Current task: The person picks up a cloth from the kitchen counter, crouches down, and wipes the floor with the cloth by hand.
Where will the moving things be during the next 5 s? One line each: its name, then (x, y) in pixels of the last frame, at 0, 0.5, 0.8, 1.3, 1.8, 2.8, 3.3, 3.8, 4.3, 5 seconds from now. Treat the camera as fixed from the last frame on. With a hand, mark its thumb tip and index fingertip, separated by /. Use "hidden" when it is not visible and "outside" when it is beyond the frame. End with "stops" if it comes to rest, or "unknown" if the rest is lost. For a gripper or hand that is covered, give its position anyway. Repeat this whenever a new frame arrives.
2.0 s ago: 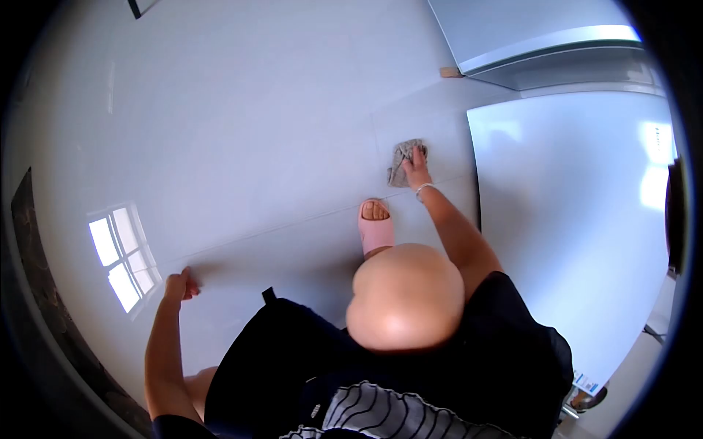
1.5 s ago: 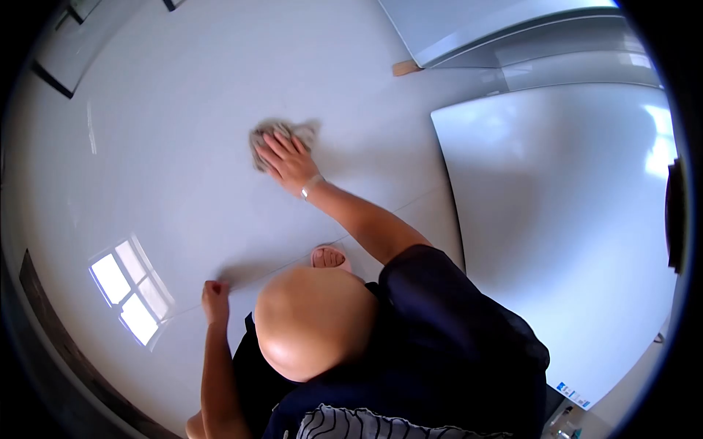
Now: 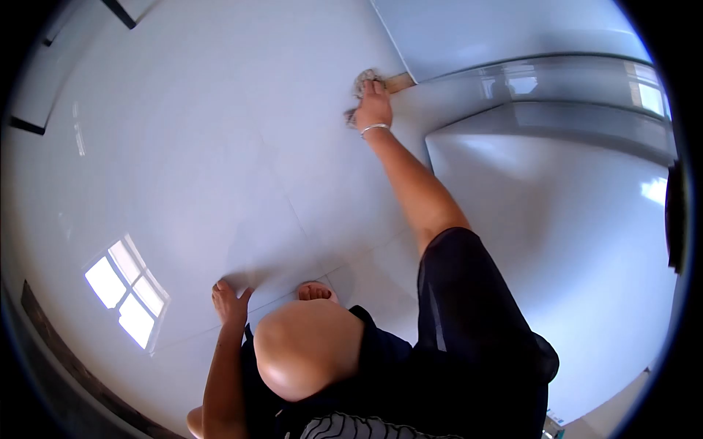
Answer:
gray-beige cleaning cloth: (367, 93) (412, 111) (436, 110) (402, 139) (205, 219) (215, 239) (158, 308) (112, 280) (162, 320) (143, 321)
left hand: (249, 290)/(226, 284) (249, 289)/(225, 282) (249, 291)/(227, 283) (247, 292)/(224, 283) (245, 296)/(233, 291) (149, 385)/(151, 379) (175, 327)/(171, 321) (130, 285)/(112, 270) (177, 325)/(161, 310) (156, 323)/(140, 310)
right hand: (362, 99)/(362, 83) (418, 113)/(427, 102) (411, 100)/(432, 94) (382, 127)/(393, 128) (195, 217)/(199, 205) (215, 248)/(198, 227) (159, 298)/(164, 287) (165, 277)/(164, 263) (173, 292)/(170, 280) (174, 301)/(171, 290)

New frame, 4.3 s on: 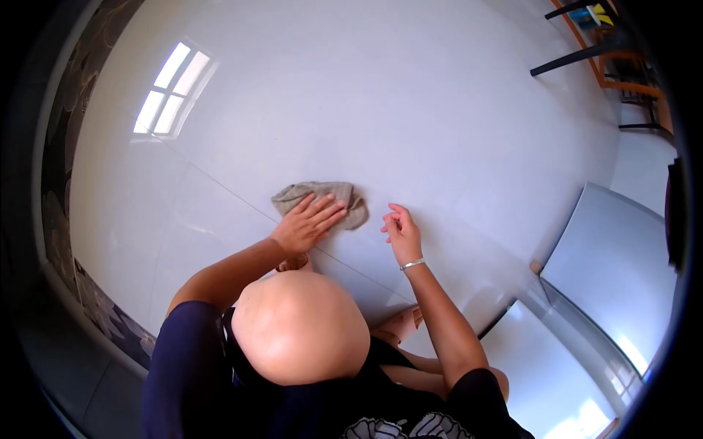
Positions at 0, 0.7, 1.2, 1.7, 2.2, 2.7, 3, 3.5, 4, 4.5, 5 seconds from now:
gray-beige cleaning cloth: (323, 204) (302, 176) (317, 114) (341, 73) (299, 146) (318, 201) (353, 111) (421, 149) (379, 207) (393, 171) (381, 203)
left hand: (327, 225)/(345, 202) (313, 197)/(324, 171) (330, 141)/(339, 114) (351, 97)/(362, 73) (308, 168)/(311, 141) (324, 222)/(336, 198) (364, 143)/(373, 115) (419, 175)/(438, 157) (378, 237)/(394, 214) (386, 197)/(400, 170) (379, 219)/(396, 193)
right hand: (387, 215)/(390, 203) (379, 220)/(379, 208) (402, 212)/(403, 200) (418, 222)/(420, 209) (390, 219)/(389, 206) (385, 216)/(385, 203) (389, 219)/(391, 207) (414, 245)/(414, 235) (406, 219)/(411, 198) (411, 183)/(414, 165) (408, 203)/(411, 183)

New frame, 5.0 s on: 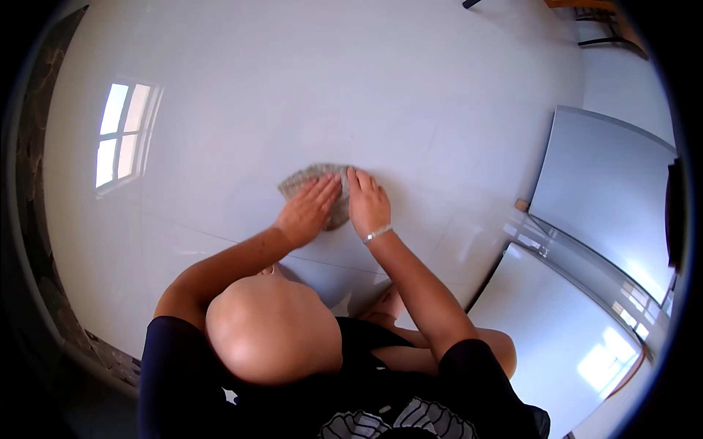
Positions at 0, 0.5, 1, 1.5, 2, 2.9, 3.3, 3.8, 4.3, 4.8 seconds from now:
gray-beige cleaning cloth: (325, 191) (344, 156) (254, 115) (348, 179) (299, 160) (215, 147) (270, 207) (308, 148) (209, 254) (187, 266)
left hand: (329, 208)/(338, 177) (342, 180)/(349, 149) (256, 140)/(256, 106) (339, 201)/(353, 173) (296, 183)/(299, 151) (226, 166)/(215, 140) (278, 231)/(275, 201) (312, 177)/(315, 144) (217, 272)/(208, 246) (182, 242)/(161, 254)
right hand: (355, 183)/(351, 161) (353, 164)/(355, 136) (267, 137)/(261, 106) (359, 203)/(361, 172) (308, 182)/(308, 149) (234, 153)/(220, 130) (297, 220)/(283, 194) (331, 169)/(322, 138) (256, 251)/(234, 235) (278, 229)/(258, 209)

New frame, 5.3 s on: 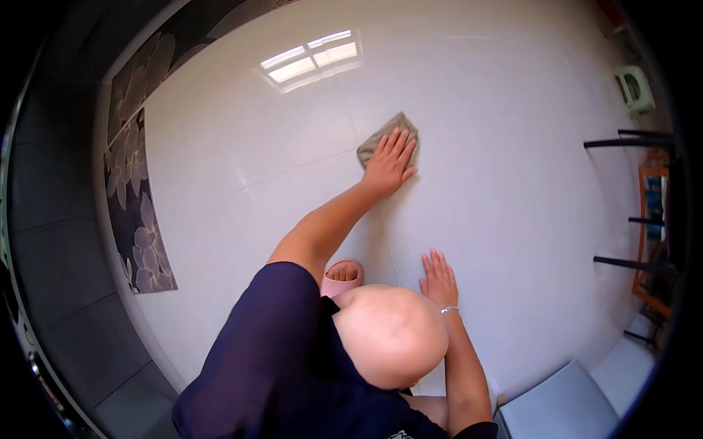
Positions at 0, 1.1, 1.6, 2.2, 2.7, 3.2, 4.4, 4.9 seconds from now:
gray-beige cleaning cloth: (390, 144) (323, 197) (363, 99) (421, 128) (411, 139) (452, 109) (506, 188) (497, 181)
left hand: (409, 165)/(404, 134) (336, 221)/(347, 197) (385, 110)/(382, 87) (436, 155)/(446, 132) (376, 142)/(372, 118) (354, 189)/(348, 136) (381, 185)/(348, 138) (383, 183)/(347, 136)
right hand: (423, 277)/(425, 253) (426, 286)/(425, 253) (432, 282)/(427, 252) (436, 281)/(427, 253) (390, 163)/(396, 136) (440, 123)/(436, 114) (500, 187)/(499, 183) (491, 175)/(490, 171)

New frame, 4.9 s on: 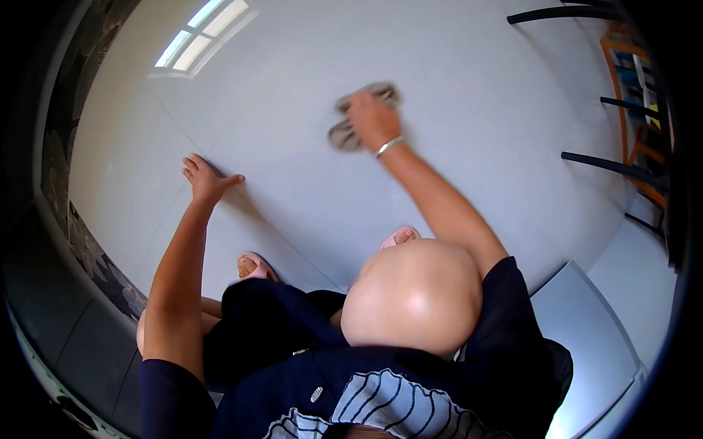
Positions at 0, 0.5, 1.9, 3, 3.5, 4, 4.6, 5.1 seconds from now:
gray-beige cleaning cloth: (364, 115) (344, 164) (312, 166) (473, 187) (518, 202) (522, 135) (529, 107) (480, 74)
left hand: (241, 176)/(190, 153) (240, 177)/(190, 153) (246, 175)/(193, 150) (322, 188)/(317, 163) (357, 191)/(348, 159) stops
right hand: (351, 113)/(350, 108) (343, 178)/(325, 155) (301, 186)/(285, 158) (464, 183)/(472, 170) (514, 189)/(524, 185) (518, 117)/(518, 114) (528, 83)/(525, 88) (474, 65)/(473, 50)

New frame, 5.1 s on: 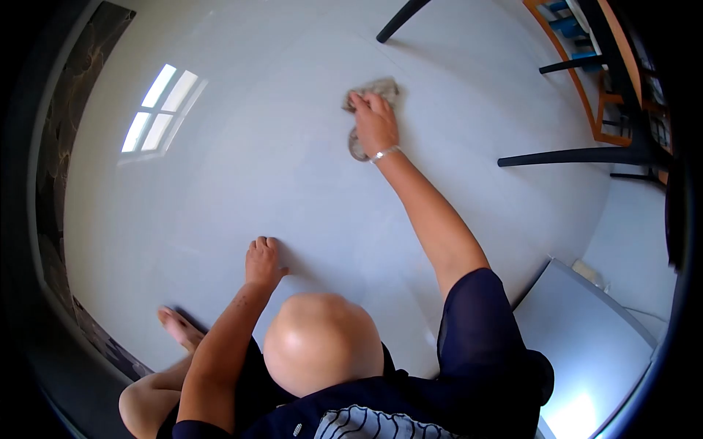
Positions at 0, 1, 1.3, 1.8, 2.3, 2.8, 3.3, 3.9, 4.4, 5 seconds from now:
gray-beige cleaning cloth: (370, 114) (291, 188) (271, 108) (193, 251) (191, 184) (164, 224) (128, 254) (133, 311) (114, 312) (140, 358)
left hand: (285, 269)/(270, 244) (219, 410)/(219, 403) outside (215, 367)/(222, 363) (158, 331)/(162, 329) (149, 282)/(149, 273) (137, 274)/(124, 263) (143, 309)/(129, 311) (118, 307)/(111, 311) (137, 347)/(138, 355)
right hand: (360, 107)/(355, 91) (287, 200)/(269, 185) (265, 97)/(254, 90) (192, 246)/(181, 250) (179, 176)/(167, 159) (168, 234)/(153, 224) (134, 257)/(127, 239) (138, 253)/(127, 243) (141, 263)/(126, 248) (113, 268)/(104, 262)

